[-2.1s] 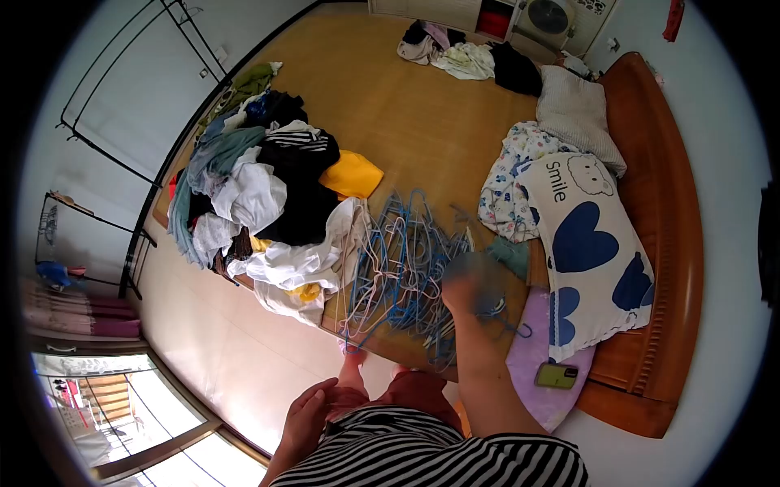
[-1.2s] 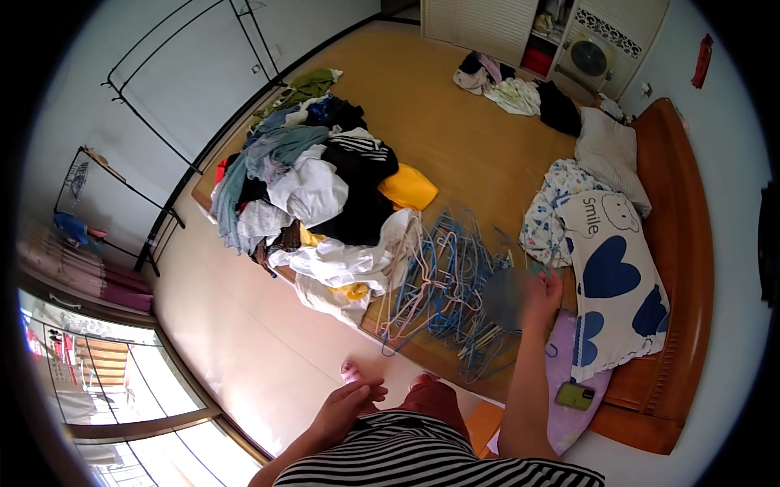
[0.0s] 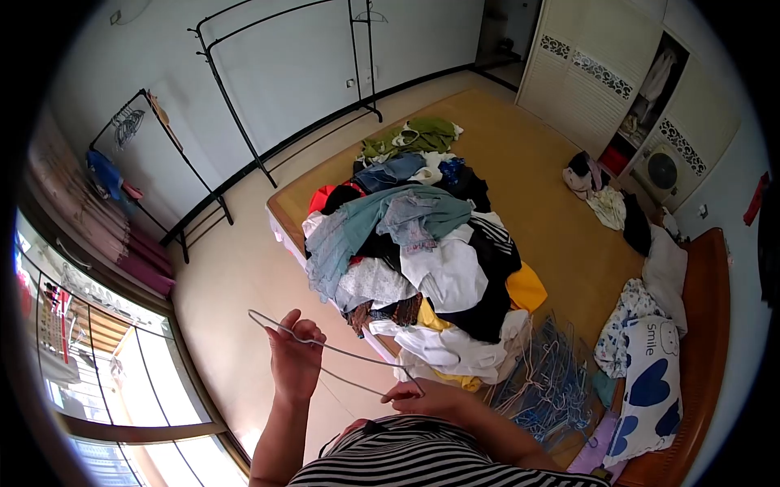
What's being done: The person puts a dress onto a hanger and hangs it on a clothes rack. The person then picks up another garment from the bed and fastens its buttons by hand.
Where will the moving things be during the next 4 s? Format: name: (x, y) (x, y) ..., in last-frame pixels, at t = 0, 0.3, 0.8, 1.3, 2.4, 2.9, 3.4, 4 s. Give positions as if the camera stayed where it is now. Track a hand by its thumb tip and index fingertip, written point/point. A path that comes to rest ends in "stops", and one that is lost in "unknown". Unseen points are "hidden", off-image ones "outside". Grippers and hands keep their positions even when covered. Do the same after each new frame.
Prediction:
gray wire hanger: (339, 360) (401, 284) (506, 331) (462, 259) (461, 241) (362, 203) (216, 298) (230, 212)
blue-green floral dress: (384, 222) (384, 222) (402, 219) (395, 216) (371, 206) (317, 245) (214, 315) (222, 328)
left hand: (264, 326)/(297, 315) (362, 273)/(372, 271) (413, 249)/(415, 232) (396, 222)/(397, 225) (329, 178)/(338, 174) (247, 228)/(266, 223) (134, 314)/(142, 309) (155, 305)/(159, 301)
right hand: (394, 408)/(383, 401) (423, 338)/(421, 336) (479, 359)/(478, 358) (437, 318)/(438, 315) (451, 300)/(451, 297) (331, 283)/(341, 266) (210, 355)/(213, 347) (226, 269)/(226, 252)

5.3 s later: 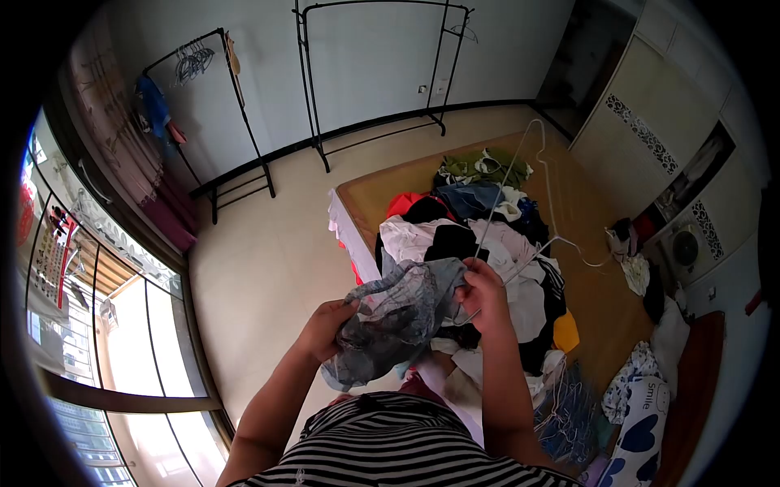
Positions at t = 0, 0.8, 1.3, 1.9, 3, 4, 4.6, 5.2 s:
gray wire hanger: (522, 231) (498, 267) stops
blue-green floral dress: (396, 317) (373, 332) (377, 332) (462, 295) (364, 320) (343, 330) (327, 327) (328, 334)
left hand: (358, 303)/(372, 311) (379, 307)/(391, 308) (423, 392)/(428, 391) (342, 295)/(336, 273) (321, 321)/(318, 314) (305, 324)/(331, 309) (280, 294)/(296, 283) (279, 291)/(286, 292)
right hand: (468, 274)/(465, 261) (373, 341)/(362, 325) (384, 352)/(372, 335) (442, 250)/(428, 222) (354, 313)/(346, 292) (366, 314)/(342, 329) (365, 342)/(365, 332) (388, 286)/(389, 279)

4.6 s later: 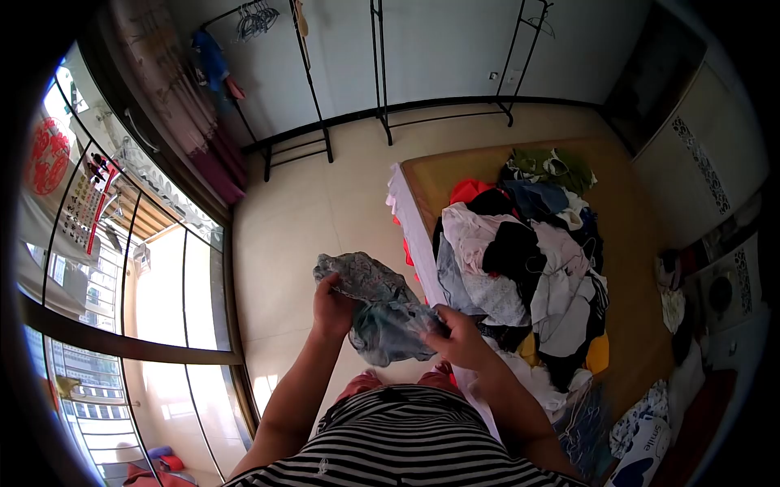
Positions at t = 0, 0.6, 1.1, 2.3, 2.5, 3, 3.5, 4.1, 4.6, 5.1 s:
blue-green floral dress: (384, 314) (387, 324) (360, 308) (385, 269) (378, 273) (338, 279) (343, 272) (377, 256) (367, 236) (387, 249)
left hand: (337, 272)/(356, 261) (342, 272)/(349, 274) (329, 259)/(340, 241) (272, 254)/(265, 238) (262, 245)/(247, 241) (317, 193)/(348, 193) (331, 182)/(347, 160) (282, 223)/(278, 216) (261, 175)/(270, 160) (298, 209)/(294, 206)
right hand: (423, 337)/(425, 326) (456, 282)/(459, 276) (392, 397)/(385, 384) (530, 162)/(530, 163) (518, 188)/(521, 196) (435, 244)/(426, 261) (419, 193)/(412, 198) (487, 114)/(481, 129) (478, 126)/(492, 123) (495, 163)/(491, 163)

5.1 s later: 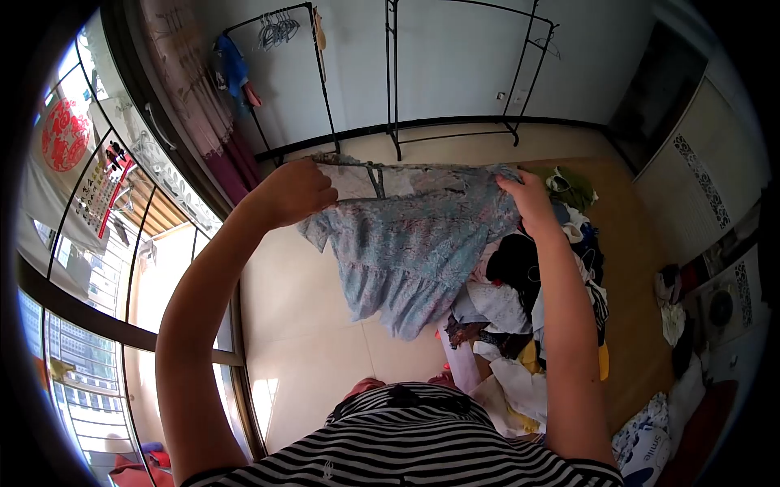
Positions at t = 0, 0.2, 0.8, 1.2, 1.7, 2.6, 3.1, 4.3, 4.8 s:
gray wire hanger: (539, 295) (539, 295) (539, 295) (619, 274) (672, 248) (533, 318) (516, 326) (519, 298) (480, 280)
blue-green floral dress: (402, 243) (433, 262) (486, 313) (490, 311) (479, 301) (453, 318) (452, 331) (435, 317) (414, 319)
left hand: (324, 203)/(321, 200) (332, 231)/(340, 221) (433, 284)/(446, 275) (445, 277)/(454, 272) (443, 275)/(453, 269) (441, 357)/(476, 349) (432, 310)/(447, 299) (412, 256)/(426, 240) (405, 275)/(398, 267)
right hand: (500, 171)/(496, 172) (515, 224)/(511, 239) (529, 318)/(523, 316) (539, 299)/(548, 291) (595, 307)/(595, 302) (497, 328)/(493, 320) (500, 336)/(498, 325) (528, 305)/(516, 295) (525, 267)/(534, 257)

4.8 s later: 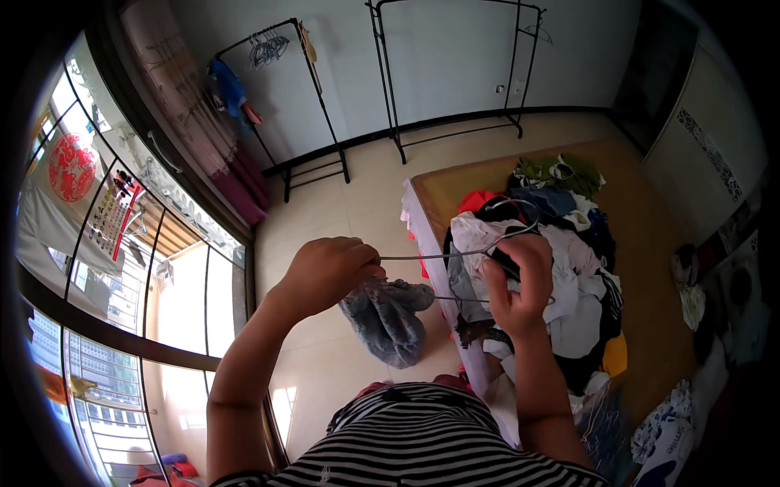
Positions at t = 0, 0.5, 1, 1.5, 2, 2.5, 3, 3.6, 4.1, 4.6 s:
gray wire hanger: (451, 274) (455, 269) (425, 272) (431, 265) (414, 278) (393, 299) (389, 282) (375, 266) (380, 274) (351, 269)
blue-green floral dress: (388, 317) (380, 317) (406, 325) (430, 327) (431, 328) (434, 337) (437, 318) (418, 304) (412, 309) (395, 304)
left hand: (376, 273)/(369, 266) (357, 274)/(353, 268) (345, 299)/(345, 297) (365, 306)/(367, 299) (356, 289)/(361, 288) (365, 293)/(365, 286) (359, 279)/(355, 287) (349, 265)/(335, 273) (368, 279)/(356, 286) (331, 266)/(325, 275)
right hand: (496, 256)/(503, 245) (398, 323)/(399, 306) (481, 295)/(476, 286) (559, 263)/(537, 285) (560, 274)/(535, 296) (515, 276)/(493, 290) (558, 264)/(547, 254) (541, 240)/(535, 239) (465, 257)/(463, 252) (443, 254)/(440, 247)

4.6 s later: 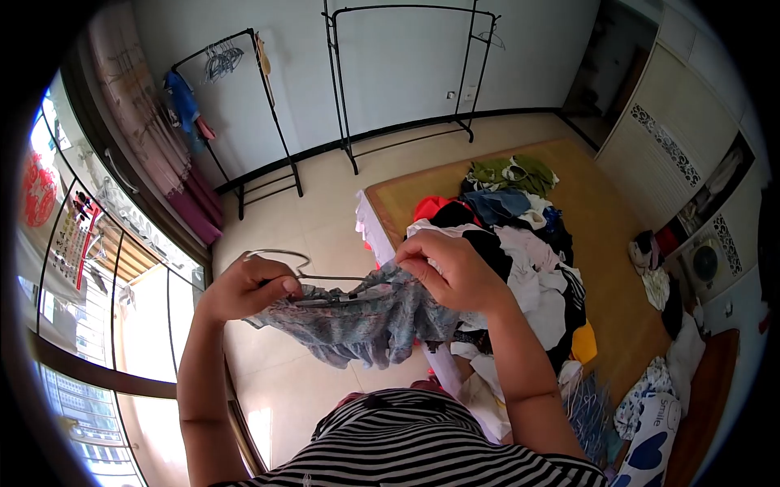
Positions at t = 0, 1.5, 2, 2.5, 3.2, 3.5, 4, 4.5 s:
gray wire hanger: (323, 290) (295, 289) (298, 294) (273, 286) (313, 225) (327, 194) (342, 177) (219, 165)
blue-green floral dress: (366, 319) (369, 321) (351, 327) (302, 337) (306, 309) (302, 298) (281, 293) (247, 295)
left hand: (298, 286)/(293, 295) (265, 283)/(269, 293) (277, 286)/(279, 294) (242, 295)/(245, 268) (193, 289)/(181, 268) (176, 272)/(178, 272) (152, 271)/(160, 272) (157, 236)/(158, 229)
right hand: (407, 266)/(405, 259) (500, 283)/(504, 280) (449, 301)/(448, 273) (381, 278)/(387, 272) (413, 227)/(422, 224) (449, 216)/(451, 215) (456, 209)/(455, 208) (327, 157)/(332, 154)

